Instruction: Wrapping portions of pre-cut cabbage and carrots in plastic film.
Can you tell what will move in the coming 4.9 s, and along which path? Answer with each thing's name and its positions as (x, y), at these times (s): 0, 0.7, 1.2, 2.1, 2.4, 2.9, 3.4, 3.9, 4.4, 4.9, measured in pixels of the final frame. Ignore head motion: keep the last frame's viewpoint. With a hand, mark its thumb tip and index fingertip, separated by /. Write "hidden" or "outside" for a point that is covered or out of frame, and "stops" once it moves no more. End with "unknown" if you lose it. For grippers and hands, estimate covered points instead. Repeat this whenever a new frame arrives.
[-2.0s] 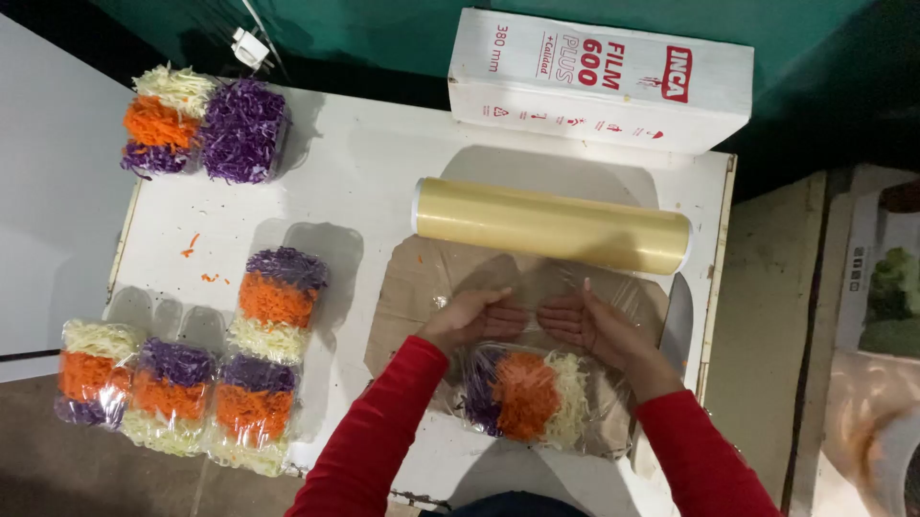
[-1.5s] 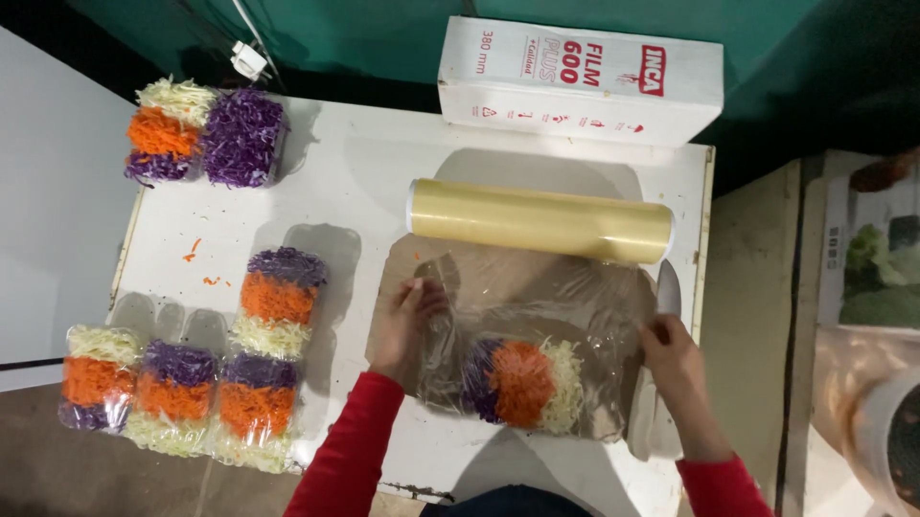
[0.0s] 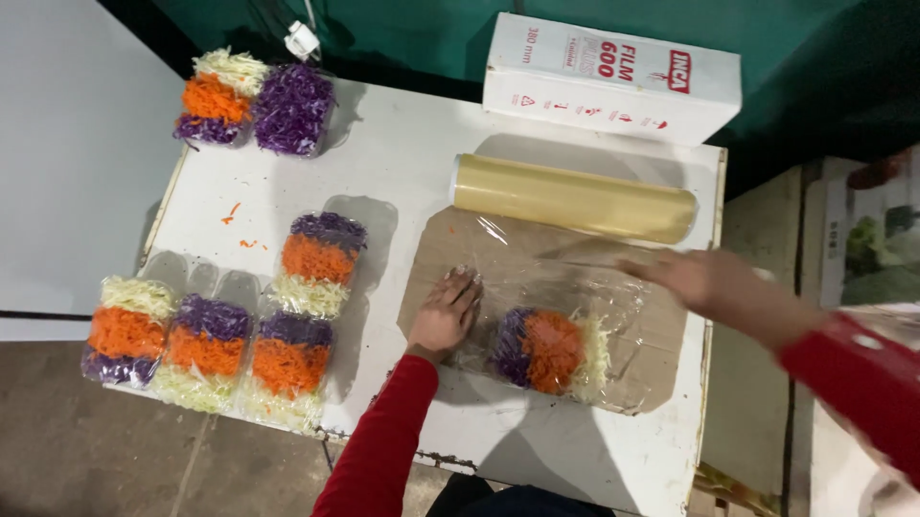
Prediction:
tray of shredded cabbage and carrot: (551, 350) (551, 350) (551, 350) (563, 360) (568, 354) (542, 363) (538, 368) (537, 370) (550, 373) (540, 351)
white-handled kitchen knife: (611, 260) (711, 335) (694, 375) stops
left hand: (473, 303)/(477, 284) (474, 303)/(481, 284) (550, 296)/(553, 291) (592, 323)/(598, 303) (589, 305)/(582, 275) (550, 308)/(551, 292) (540, 306)/(541, 303) (533, 306)/(543, 309) (539, 318)/(558, 306) (534, 307)/(549, 291)
right hand: (653, 282)/(636, 272) (674, 379)/(701, 346) (656, 378)/(683, 363) (573, 415)/(564, 380) (590, 422)/(584, 367) (680, 332)/(669, 318) (691, 263)/(673, 263) (670, 280)/(657, 280) (657, 266)/(658, 266) (597, 279)/(579, 265)

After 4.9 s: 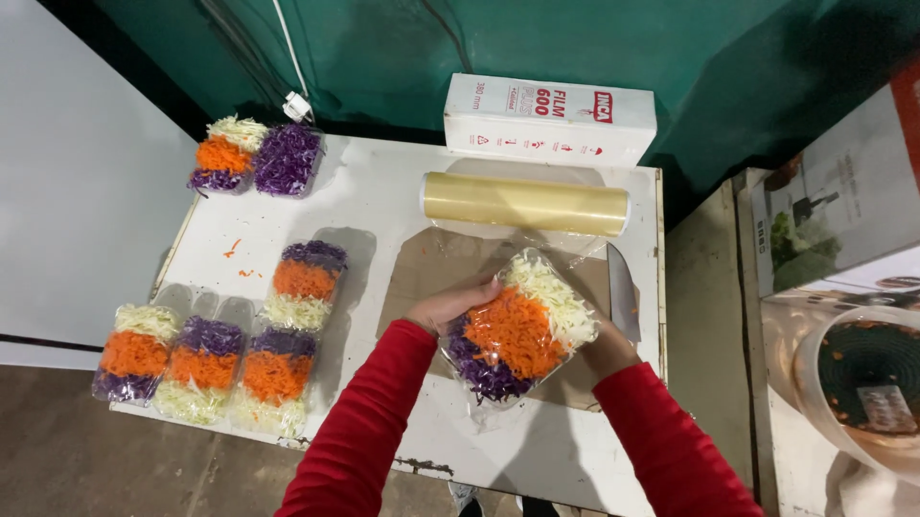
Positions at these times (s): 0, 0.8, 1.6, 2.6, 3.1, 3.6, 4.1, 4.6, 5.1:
tray of shredded cabbage and carrot: (513, 332) (519, 310) (554, 241) (528, 354) (515, 356) (517, 356) (511, 351) (521, 355) (523, 321)
left hand: (498, 281)/(516, 278) (499, 253)/(517, 270) (436, 250)/(459, 239) (491, 332)/(519, 316) (477, 324)/(498, 310) (477, 326)/(506, 316) (472, 323)/(490, 306) (490, 336)/(502, 302) (482, 309)/(502, 285)
right hand: (558, 268)/(545, 262) (596, 264)/(555, 271) (618, 266)/(576, 252) (537, 251)/(533, 244) (576, 203)/(574, 193) (546, 280)/(548, 256) (555, 250)/(562, 244) (559, 219)/(573, 212) (537, 264)/(539, 269)

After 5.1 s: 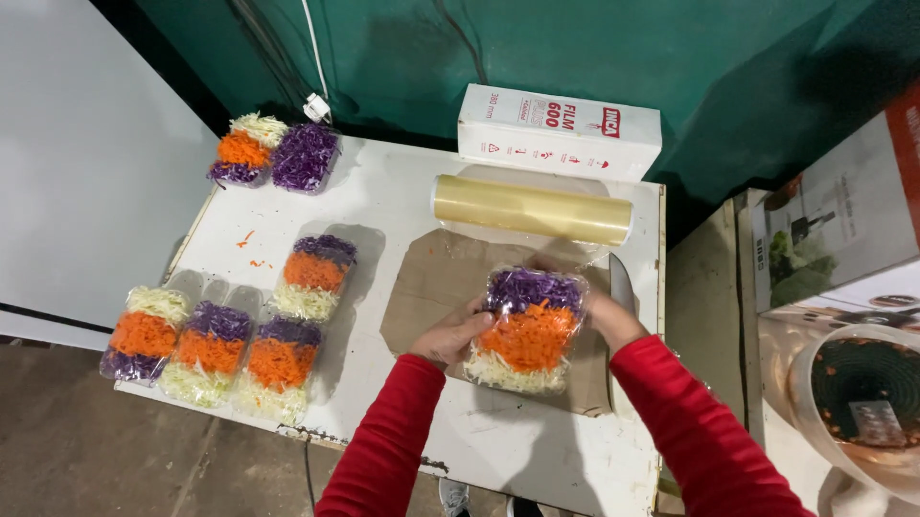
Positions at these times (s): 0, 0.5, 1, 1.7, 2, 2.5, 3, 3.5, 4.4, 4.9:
tray of shredded cabbage and carrot: (528, 332) (513, 318) (468, 294) (230, 267) (230, 271) (244, 274) (243, 287) stops
roll of plastic film: (532, 210) (532, 210) (532, 210) (532, 210) (532, 210) (532, 210) (532, 210) (532, 210) (556, 190) (554, 179)
left hand: (490, 317)/(509, 295) (469, 281)/(499, 283) (409, 263)/(451, 261) (168, 233)/(199, 244) (179, 239)/(207, 247) (220, 241)/(229, 253) (348, 204)/(342, 195) (466, 241)/(439, 234) (467, 166)/(471, 175) (458, 70)/(458, 77)
right hand: (544, 277)/(545, 282) (547, 326)/(536, 298) (536, 260)/(515, 263) (260, 247)/(271, 244) (245, 228)/(266, 208) (253, 234)/(271, 230) (429, 240)/(438, 232) (608, 274)/(627, 276) (653, 198)/(651, 207) (709, 95)/(711, 111)

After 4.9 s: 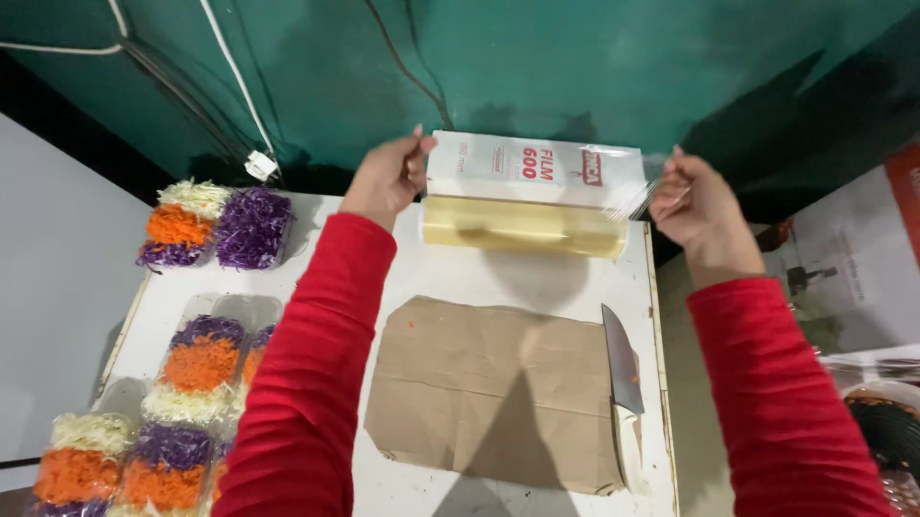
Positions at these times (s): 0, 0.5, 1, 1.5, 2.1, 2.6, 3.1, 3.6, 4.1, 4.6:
roll of plastic film: (523, 227) (505, 267) (480, 407) (516, 263) stops
left hand: (416, 130)/(417, 138) outside (131, 455)/(166, 484) outside outside outside outside outside outside (256, 498)/(249, 488)
right hand: (677, 152)/(679, 170) outside outside outside outside outside outside outside outside (409, 466)/(423, 469)

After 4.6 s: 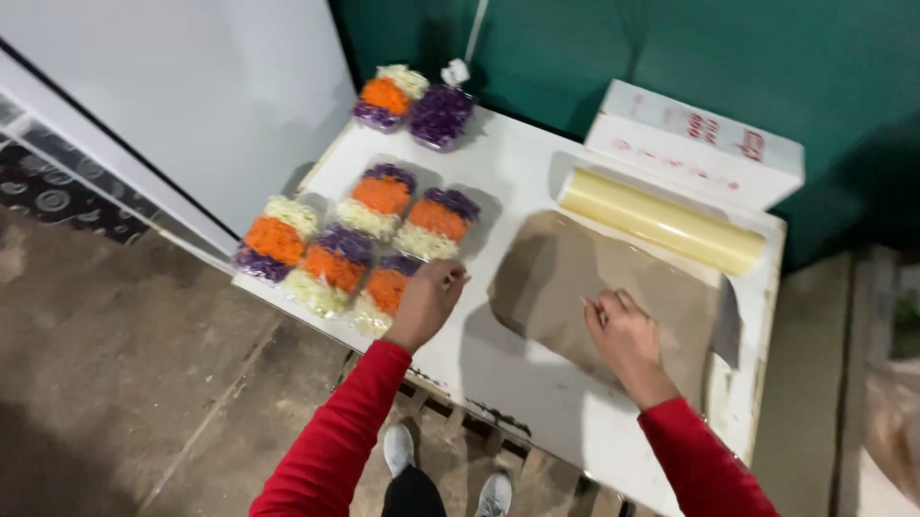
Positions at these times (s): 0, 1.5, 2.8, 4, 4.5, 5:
tray of shredded cabbage and carrot: (388, 96) (389, 100) (620, 333) (627, 348) stops
left hand: (465, 280)/(460, 273) (352, 114)/(379, 135) (578, 304)/(583, 312) (594, 319)/(583, 315) (575, 327)/(561, 313) (532, 354)/(525, 344)
right hand: (587, 303)/(597, 311) (396, 60)/(419, 78) (703, 341)/(679, 342) (704, 367)/(678, 364) (713, 373)/(688, 372) (692, 384)/(693, 380)

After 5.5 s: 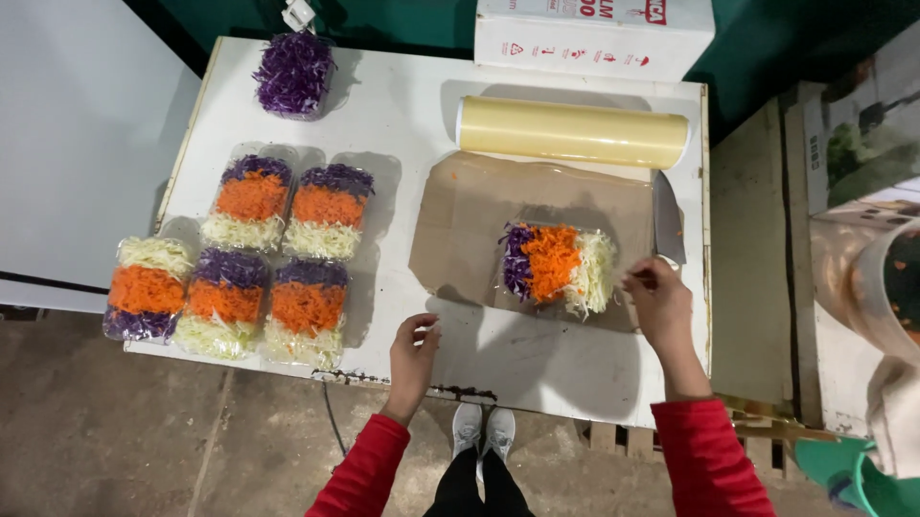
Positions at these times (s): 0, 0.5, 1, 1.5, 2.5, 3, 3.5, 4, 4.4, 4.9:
left hand: (437, 329)/(434, 317) (439, 363)/(436, 354) (433, 410)/(431, 400) (429, 412)/(427, 405) (444, 412)/(436, 413) (439, 426)/(432, 422) (436, 411)/(438, 420) (440, 295)/(432, 319) (458, 155)/(461, 168) (457, 162)/(467, 165)
right hand: (623, 281)/(627, 275) (647, 332)/(652, 321) (612, 299)/(620, 294) (625, 299)/(622, 281) (625, 445)/(634, 448) (624, 455)/(630, 454) (633, 446)/(635, 463) (699, 322)/(703, 343) (675, 178)/(665, 183) (629, 184)/(616, 185)

